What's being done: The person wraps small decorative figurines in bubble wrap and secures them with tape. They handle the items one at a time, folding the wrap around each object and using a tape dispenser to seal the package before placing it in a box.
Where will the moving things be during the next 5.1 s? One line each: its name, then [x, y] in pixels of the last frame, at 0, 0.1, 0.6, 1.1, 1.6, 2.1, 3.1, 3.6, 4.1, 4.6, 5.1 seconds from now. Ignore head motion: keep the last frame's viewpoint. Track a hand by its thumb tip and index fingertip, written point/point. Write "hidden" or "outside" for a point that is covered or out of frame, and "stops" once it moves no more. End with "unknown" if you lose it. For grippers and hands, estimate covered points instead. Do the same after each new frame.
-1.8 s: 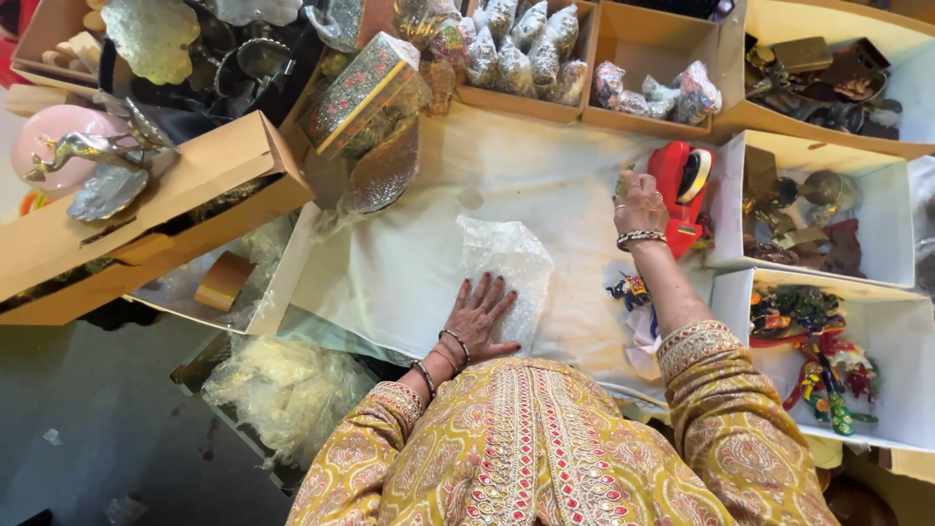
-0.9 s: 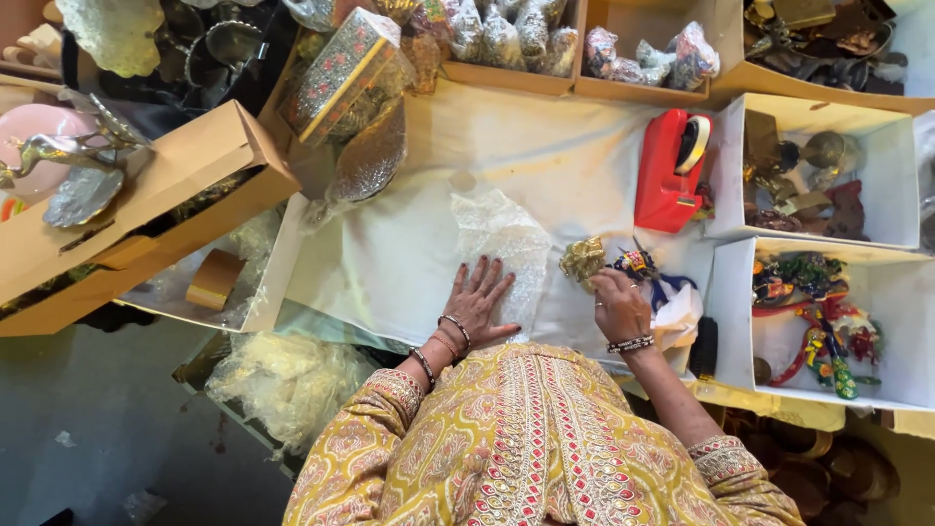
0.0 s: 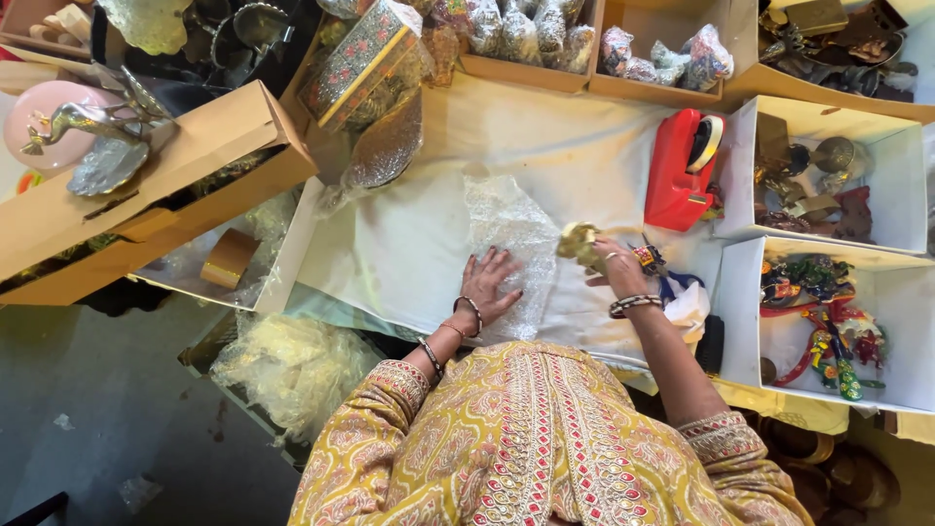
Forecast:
small brass figurine: [580, 244] [554, 251] [505, 261] [511, 253] [506, 249] [505, 257] [500, 252] [505, 259] [511, 271] [512, 257] [511, 259]
clear bubble wrap sheet: [513, 248] [513, 248] [513, 248] [513, 248] [513, 248] [513, 248] [509, 232] [517, 253] [516, 268] stops
left hand: [521, 297]/[520, 270] [511, 286]/[507, 246] [501, 282]/[492, 241] [500, 278]/[488, 233] [492, 278]/[489, 235] [496, 285]/[481, 232] [499, 205]/[495, 197] [513, 228]/[515, 209] [496, 264]/[507, 266] [496, 301]/[508, 293] [497, 303]/[509, 293]
right hand: [600, 244]/[591, 239] [578, 243]/[565, 241] [507, 248]/[522, 267] [526, 239]/[535, 221] [501, 277]/[525, 217] [504, 283]/[522, 225] [499, 278]/[515, 234] [528, 241]/[544, 202] [537, 273]/[534, 267] [527, 297]/[527, 284] [517, 290]/[525, 278]

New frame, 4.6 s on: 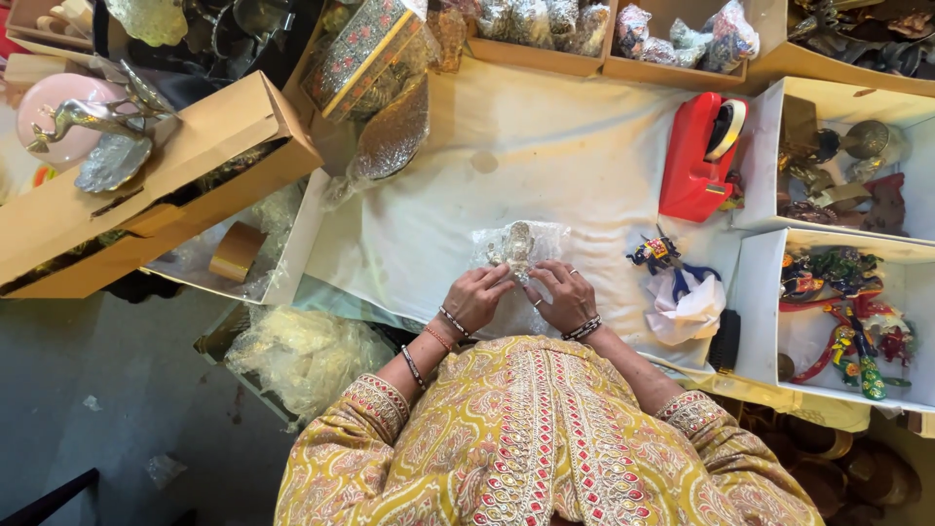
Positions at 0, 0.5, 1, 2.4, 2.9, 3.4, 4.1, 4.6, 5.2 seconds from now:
clear bubble wrap sheet: [520, 254] [518, 252] [512, 243] [520, 235] [520, 227] [525, 235] [518, 226] [506, 237] [510, 231]
left hand: [500, 292]/[511, 284] [500, 293]/[513, 284] [504, 282]/[516, 266] [523, 272]/[523, 271] [513, 254]/[504, 231] [507, 245]/[501, 217] [502, 245]/[492, 211] [443, 253]/[459, 228] [502, 270]/[500, 266]
right hand: [530, 288]/[531, 274] [520, 281]/[528, 268] [529, 268]/[522, 264] [540, 253]/[541, 257] [537, 227]/[528, 228] [523, 295]/[524, 267] [527, 258]/[523, 241] [521, 261]/[505, 248] [526, 264]/[508, 250]

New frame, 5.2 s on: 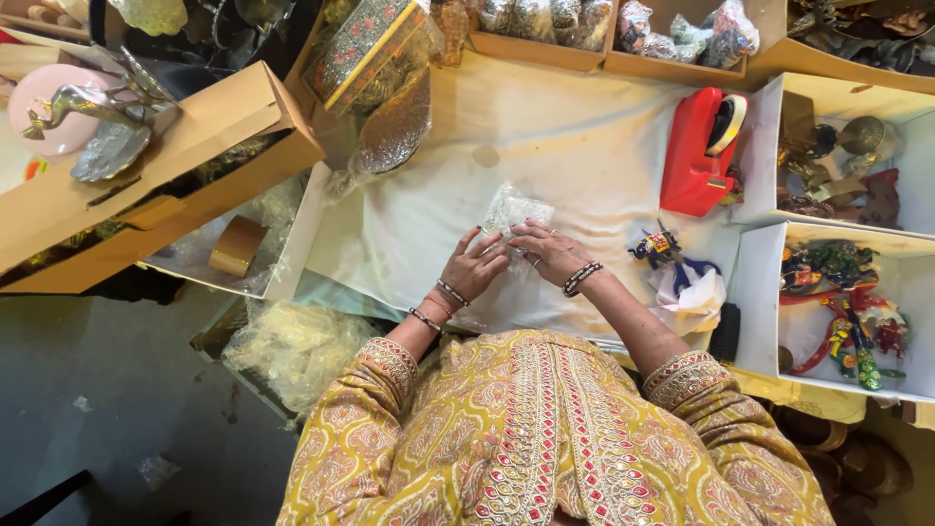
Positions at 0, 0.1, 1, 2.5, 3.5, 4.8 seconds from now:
clear bubble wrap sheet: [513, 224] [513, 222] [515, 222] [521, 238] [512, 240] [519, 244]
left hand: [503, 264]/[502, 260] [506, 265]/[503, 261] [514, 256]/[503, 229] [503, 257]/[508, 255] [510, 266]/[509, 248] [513, 248]/[509, 243]
right hand: [527, 257]/[510, 243] [528, 259]/[510, 244] [523, 262]/[517, 253] [520, 263]/[549, 188] [527, 256]/[519, 242] [526, 260]/[525, 233]

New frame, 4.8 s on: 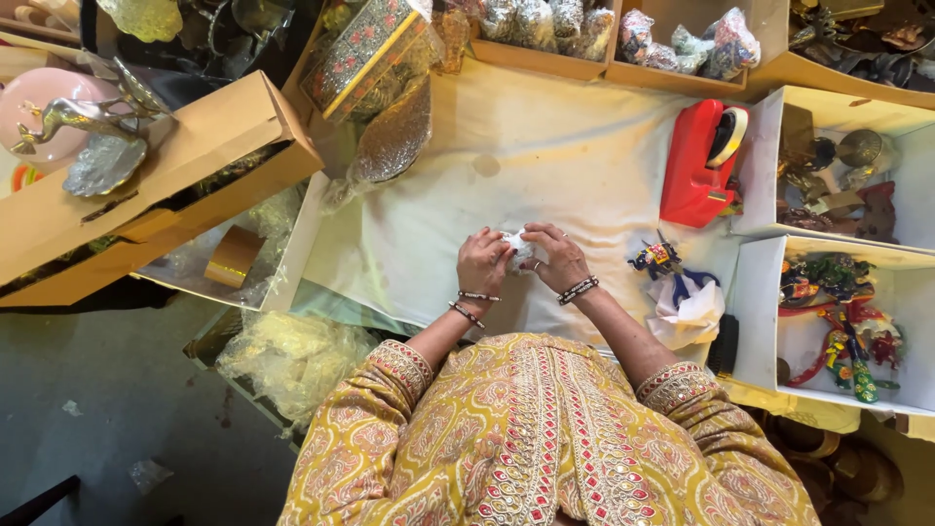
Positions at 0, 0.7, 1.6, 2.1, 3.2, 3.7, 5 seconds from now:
clear bubble wrap sheet: [517, 248] [515, 243] [526, 239] [535, 242] stops
left hand: [511, 252]/[507, 247] [513, 254]/[514, 247] [524, 252]/[521, 248] [529, 254]/[527, 235] [534, 252]/[536, 241] stops
right hand: [524, 265]/[523, 238] [524, 261]/[521, 242] [534, 255]/[529, 239] [539, 258]/[535, 234] [541, 252]/[538, 243] [574, 251]/[578, 246] [705, 176]/[710, 189]

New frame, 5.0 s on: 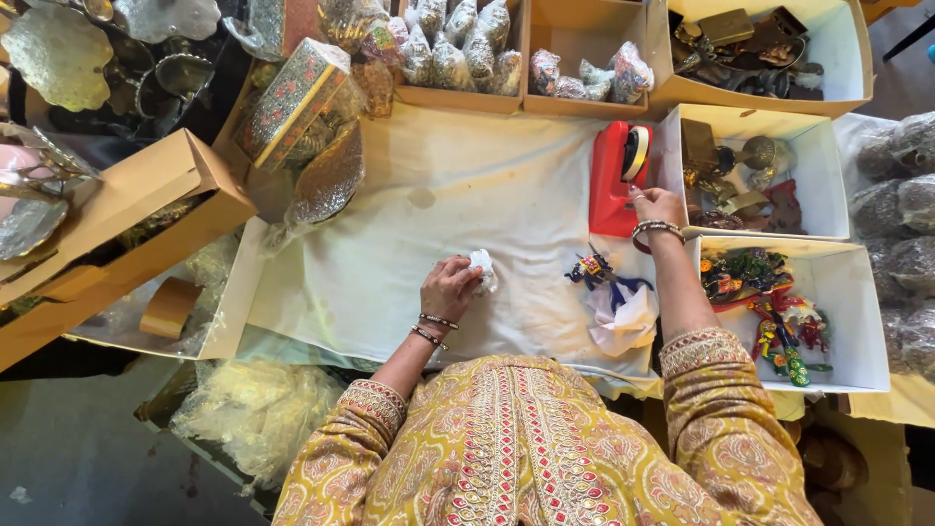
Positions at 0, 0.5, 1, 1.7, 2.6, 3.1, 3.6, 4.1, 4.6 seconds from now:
right hand: [632, 188]/[639, 199] [647, 187]/[647, 193] [633, 222]/[632, 229] [648, 220]/[651, 223] [495, 265]/[498, 271] [491, 267]/[500, 276] [493, 272]/[504, 284] [505, 282]/[512, 291] [491, 286]/[482, 257]

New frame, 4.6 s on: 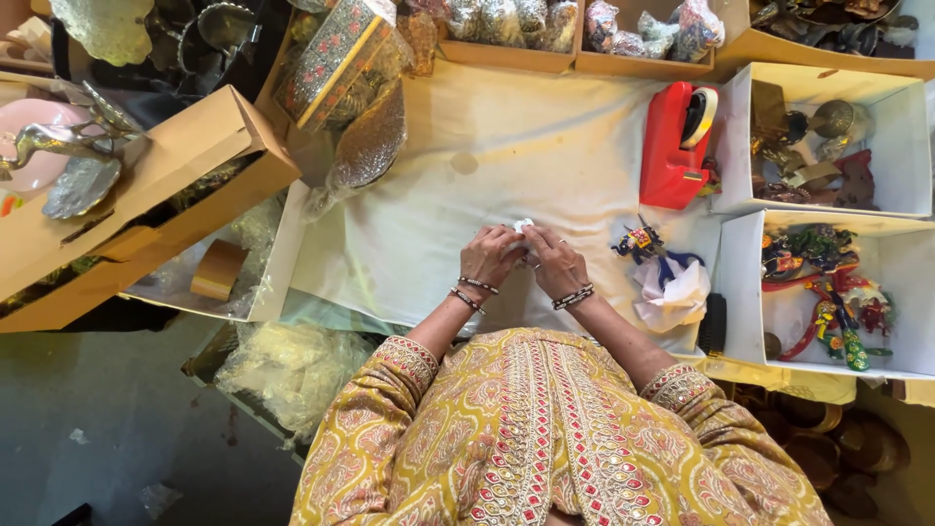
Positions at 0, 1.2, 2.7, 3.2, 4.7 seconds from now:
right hand: [530, 256]/[523, 225] [543, 253]/[523, 243] [652, 215]/[651, 216] [692, 166]/[700, 174] [672, 210]/[675, 206]

